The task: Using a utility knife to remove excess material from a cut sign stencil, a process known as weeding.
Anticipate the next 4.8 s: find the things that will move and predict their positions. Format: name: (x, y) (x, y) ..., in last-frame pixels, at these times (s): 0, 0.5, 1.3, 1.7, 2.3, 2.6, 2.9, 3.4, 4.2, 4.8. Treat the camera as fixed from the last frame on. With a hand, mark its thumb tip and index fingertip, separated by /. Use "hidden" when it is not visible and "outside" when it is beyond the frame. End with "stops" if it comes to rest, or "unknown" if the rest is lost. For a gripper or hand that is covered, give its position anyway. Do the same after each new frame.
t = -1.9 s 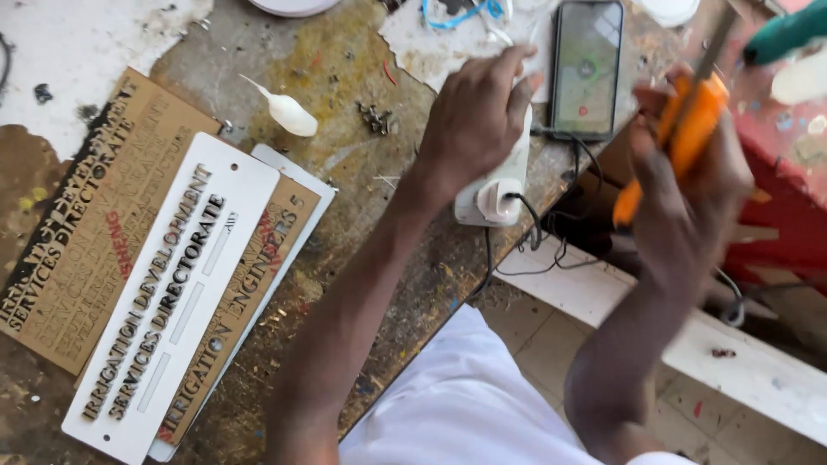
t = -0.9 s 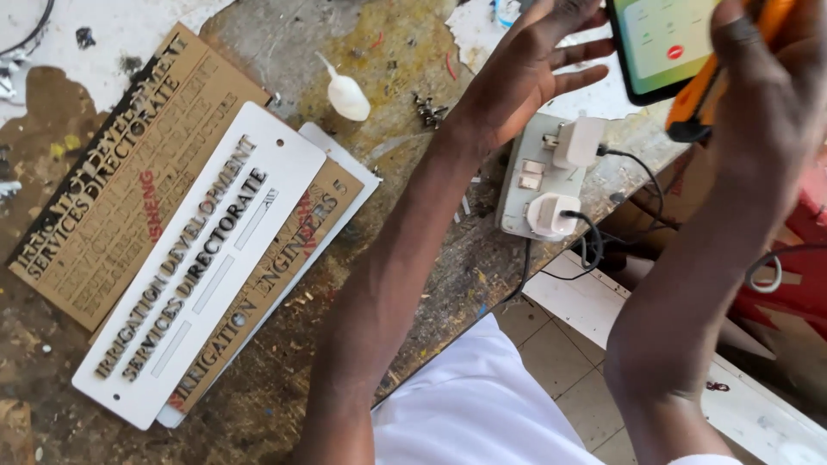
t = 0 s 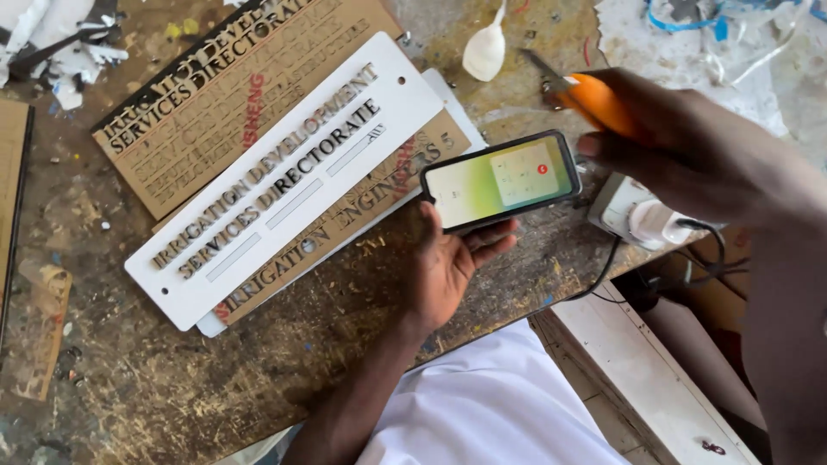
orange utility knife: (598, 105) (543, 178) (502, 236) (483, 234) (356, 230) (323, 245) (330, 249) stops
black smartphone: (500, 181) (495, 198) (510, 167) stops
left hand: (430, 207)/(488, 196) (499, 256)/(521, 258) (452, 267)/(444, 232) (450, 239)/(438, 201) (260, 202)/(264, 190) (253, 210)/(263, 201) stops
right hand: (584, 146)/(573, 111) (515, 210)/(509, 172) (483, 253)/(479, 209) (467, 243)/(463, 202) (350, 214)/(338, 177) (318, 232)/(293, 199) (326, 232)/(303, 203) stops

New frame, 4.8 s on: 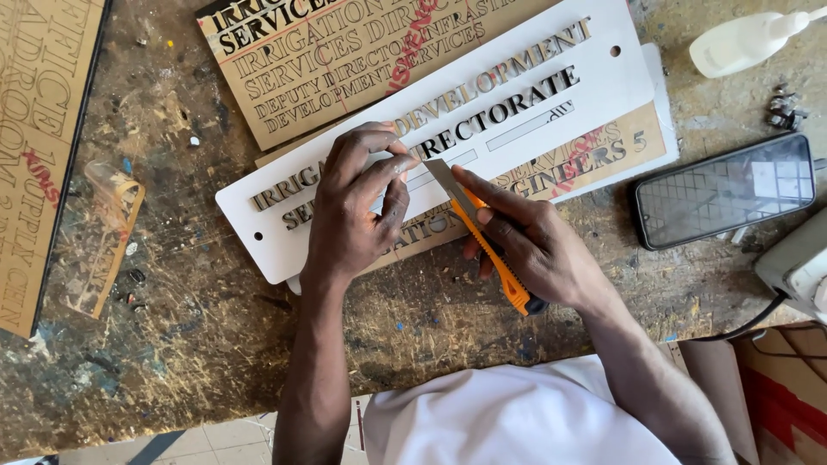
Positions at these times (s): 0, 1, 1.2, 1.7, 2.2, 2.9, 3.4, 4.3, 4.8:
orange utility knife: (485, 238) (480, 240) (481, 239) (483, 238) (483, 235) (483, 228) (499, 238) (569, 240) (558, 232)
left hand: (396, 175)/(416, 164) (392, 181)/(417, 169) (392, 179)/(418, 167) (389, 180)/(420, 171) (389, 179)/(420, 169) (393, 174)/(423, 152) (425, 185)/(428, 160) (479, 234)/(498, 227) (457, 231)/(480, 214)
right hand: (487, 218)/(458, 173) (483, 220)/(454, 175) (481, 220)/(454, 175) (482, 218)/(452, 175) (483, 216)/(452, 175) (487, 205)/(453, 160) (500, 218)/(468, 170) (586, 228)/(546, 175) (571, 219)/(534, 168)

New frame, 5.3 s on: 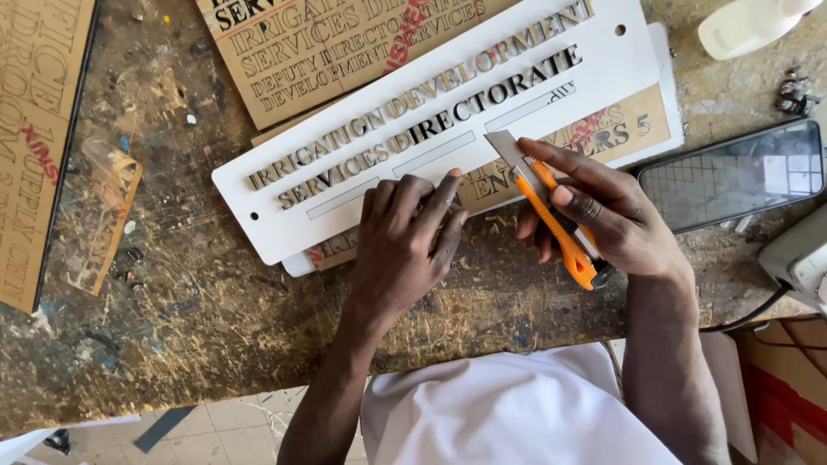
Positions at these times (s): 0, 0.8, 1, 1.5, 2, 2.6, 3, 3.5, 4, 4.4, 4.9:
orange utility knife: (548, 211) (544, 210) (540, 210) (541, 213) (538, 212) (537, 212) (538, 213) (535, 212) (536, 215) (516, 219) (490, 147)
left hand: (462, 212)/(453, 172) (466, 209)/(454, 183) (469, 207)/(460, 181) (466, 213)/(458, 185) (464, 214)/(462, 207) (472, 212)/(461, 179) (471, 202)/(465, 202) (439, 223)/(433, 210) (446, 238)/(438, 202) (395, 179)/(391, 160) (396, 152)/(393, 133)
right hand: (559, 197)/(526, 143) (551, 197)/(524, 146) (550, 196)/(519, 145) (549, 199)/(518, 148) (546, 198)/(515, 147) (544, 198)/(514, 147) (543, 201)/(513, 147) (540, 200)/(512, 148) (541, 204)/(514, 151) (519, 214)/(496, 159) (488, 181)/(475, 94)

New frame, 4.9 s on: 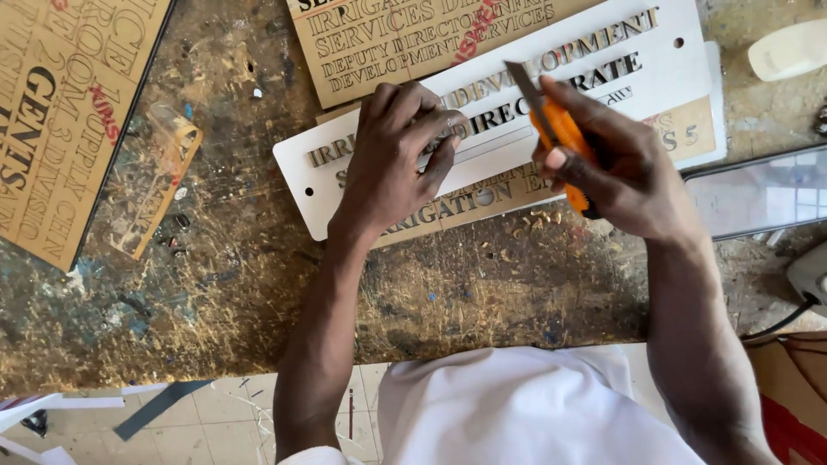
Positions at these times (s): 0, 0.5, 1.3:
orange utility knife: (558, 136) (559, 154) (576, 167)
right hand: (555, 167)/(548, 86) (543, 176)/(518, 120) (564, 184)/(530, 132)

